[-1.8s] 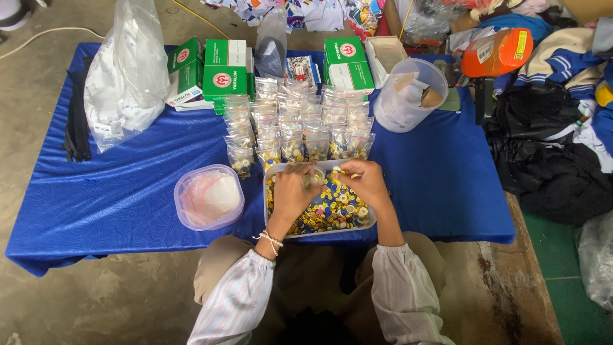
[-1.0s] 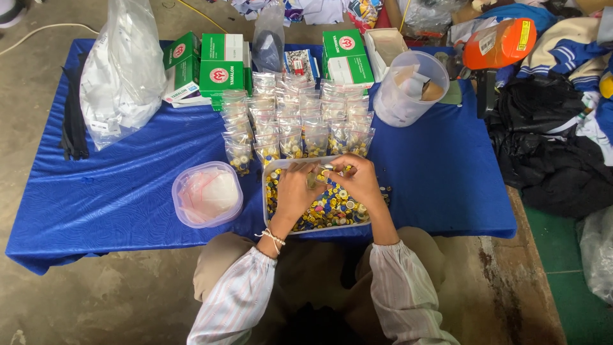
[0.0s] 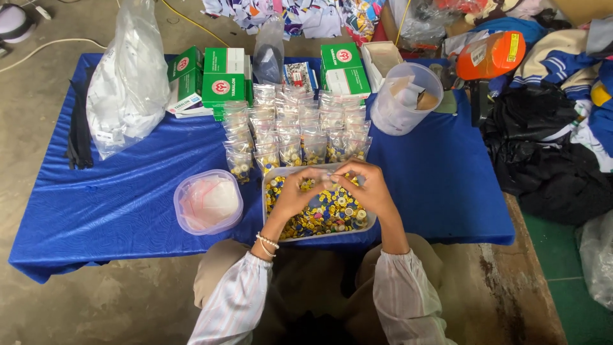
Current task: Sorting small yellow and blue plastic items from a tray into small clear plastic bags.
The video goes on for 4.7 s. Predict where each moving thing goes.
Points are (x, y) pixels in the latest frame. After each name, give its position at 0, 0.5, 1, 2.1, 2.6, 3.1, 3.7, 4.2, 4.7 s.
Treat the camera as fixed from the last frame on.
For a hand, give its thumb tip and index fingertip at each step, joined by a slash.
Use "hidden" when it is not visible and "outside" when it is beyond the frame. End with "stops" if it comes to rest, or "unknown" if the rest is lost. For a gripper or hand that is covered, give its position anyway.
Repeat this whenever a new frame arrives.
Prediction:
small clear zip bag of buttons: (326, 182) (329, 185) (324, 185) (381, 131) (380, 128) (378, 130) stops
left hand: (332, 183)/(331, 177) (324, 178)/(329, 179) (318, 175)/(322, 175) (279, 205)/(278, 200) (280, 206)/(279, 202) (282, 207)/(280, 201) (283, 206)/(282, 202) (284, 206)/(284, 196) (206, 195)/(202, 188)
right hand: (333, 178)/(331, 176) (335, 179)/(336, 173) (333, 185)/(333, 178) (378, 129)/(386, 123) (386, 131)/(390, 128) (385, 130)/(389, 129) (404, 136)/(420, 119) (400, 140)/(412, 122) (382, 153)/(383, 140)

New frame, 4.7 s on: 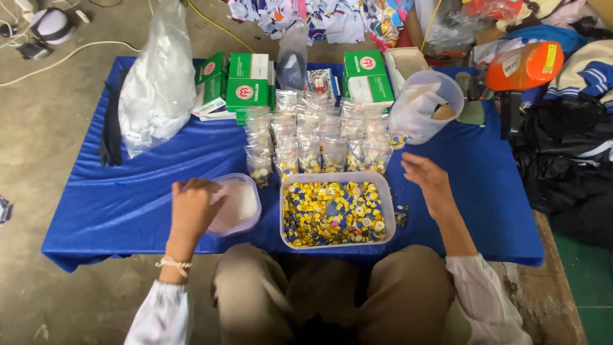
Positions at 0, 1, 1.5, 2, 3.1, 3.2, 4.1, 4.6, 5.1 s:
left hand: (225, 199)/(221, 191) (209, 197)/(211, 196) (318, 191)/(314, 187) (320, 195)/(329, 191) (329, 195)/(333, 190) (327, 194)/(331, 189) (327, 208)/(335, 178) (322, 198)/(324, 190) (319, 206)/(317, 186)
right hand: (404, 166)/(405, 152) (338, 202)/(328, 191) (336, 196)/(335, 171) (347, 190)/(339, 177) (334, 190)/(328, 184) (337, 190)/(332, 182) (339, 193)/(330, 193) (338, 195)/(338, 196) (345, 198)/(352, 192)

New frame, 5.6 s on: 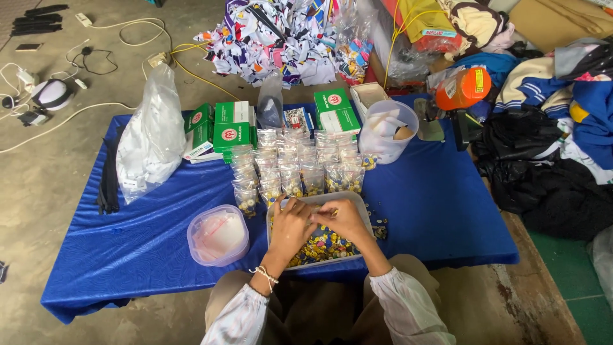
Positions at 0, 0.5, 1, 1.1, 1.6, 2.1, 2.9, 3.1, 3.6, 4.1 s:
small clear zip bag: (312, 213) (296, 204) (295, 204) (294, 206) (305, 214) (311, 212) (313, 213) (310, 214) stops
left hand: (315, 219)/(311, 210) (306, 207)/(296, 199) (304, 206)/(289, 195) (301, 207)/(288, 195) (304, 216)/(303, 203) (313, 216)/(312, 210) (320, 221)/(313, 198) (315, 216)/(310, 205) (312, 215)/(304, 203) (311, 221)/(305, 207)
right hand: (309, 215)/(315, 216) (326, 201)/(323, 198) (313, 247)/(316, 247) (315, 248)/(315, 246) (327, 210)/(324, 204) (316, 205)/(311, 198) (314, 209)/(318, 208) (311, 209)/(311, 206) (333, 243)/(350, 241) (326, 208)/(325, 206)

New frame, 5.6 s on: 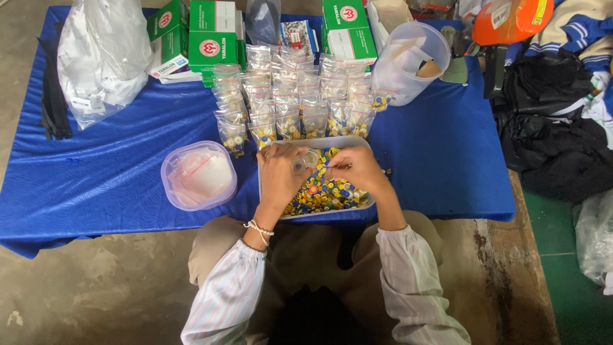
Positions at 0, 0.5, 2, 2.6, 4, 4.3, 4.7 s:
left hand: (311, 170)/(305, 152) (315, 176)/(312, 158) (307, 161)/(300, 150) (312, 166)/(304, 148) (305, 160)/(299, 137) (306, 161)/(297, 138) (307, 169)/(302, 149)
right hand: (328, 172)/(326, 164) (327, 167)/(325, 157) (324, 172)/(322, 168) (316, 190)/(319, 191) (301, 195)/(306, 191) (304, 190)/(306, 189) (324, 160)/(323, 152)

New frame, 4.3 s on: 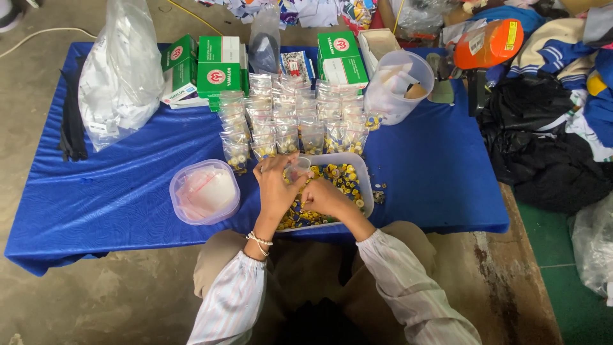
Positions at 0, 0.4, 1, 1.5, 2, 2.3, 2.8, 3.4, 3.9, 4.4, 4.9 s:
small clear zip bag: (298, 170) (303, 174) (308, 178) (294, 168) (294, 167) (296, 172) (308, 179) (309, 181) (296, 168) (299, 172) (310, 179)
left hand: (305, 176)/(295, 155) (306, 184)/(300, 166) (312, 189)/(307, 172) (300, 173)/(292, 156) (299, 172)/(291, 154) (297, 176)/(296, 160) (312, 187)/(307, 172) (314, 185)/(308, 175) (301, 175)/(292, 157) (304, 179)/(298, 162) (314, 187)/(309, 171)
right hand: (304, 204)/(305, 204) (321, 175)/(320, 167) (315, 176)/(315, 170) (319, 183)/(314, 181) (295, 208)/(295, 204) (315, 188)/(311, 180) (318, 178)/(319, 170) (321, 177)/(306, 169) (298, 213)/(304, 209) (320, 184)/(318, 175) (323, 177)/(319, 167)

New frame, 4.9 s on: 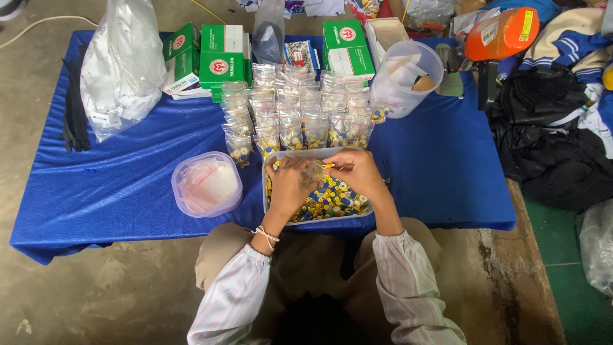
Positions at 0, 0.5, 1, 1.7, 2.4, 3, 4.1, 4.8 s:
small clear zip bag: (312, 172) (311, 174) (313, 176) (304, 162) (307, 172) (309, 173) (302, 168) (305, 172)
left hand: (316, 180)/(312, 164) (317, 182)/(312, 164) (317, 180)/(313, 167) (314, 167)/(305, 147) (313, 179)/(310, 161) (316, 180)/(311, 163) (307, 172)/(303, 153) (311, 175)/(305, 158)
right hand: (326, 170)/(322, 160) (326, 174)/(321, 163) (324, 170)/(319, 160) (316, 205)/(321, 201) (330, 167)/(328, 158) (324, 166)/(318, 157) (319, 204)/(322, 200) (329, 171)/(327, 163)

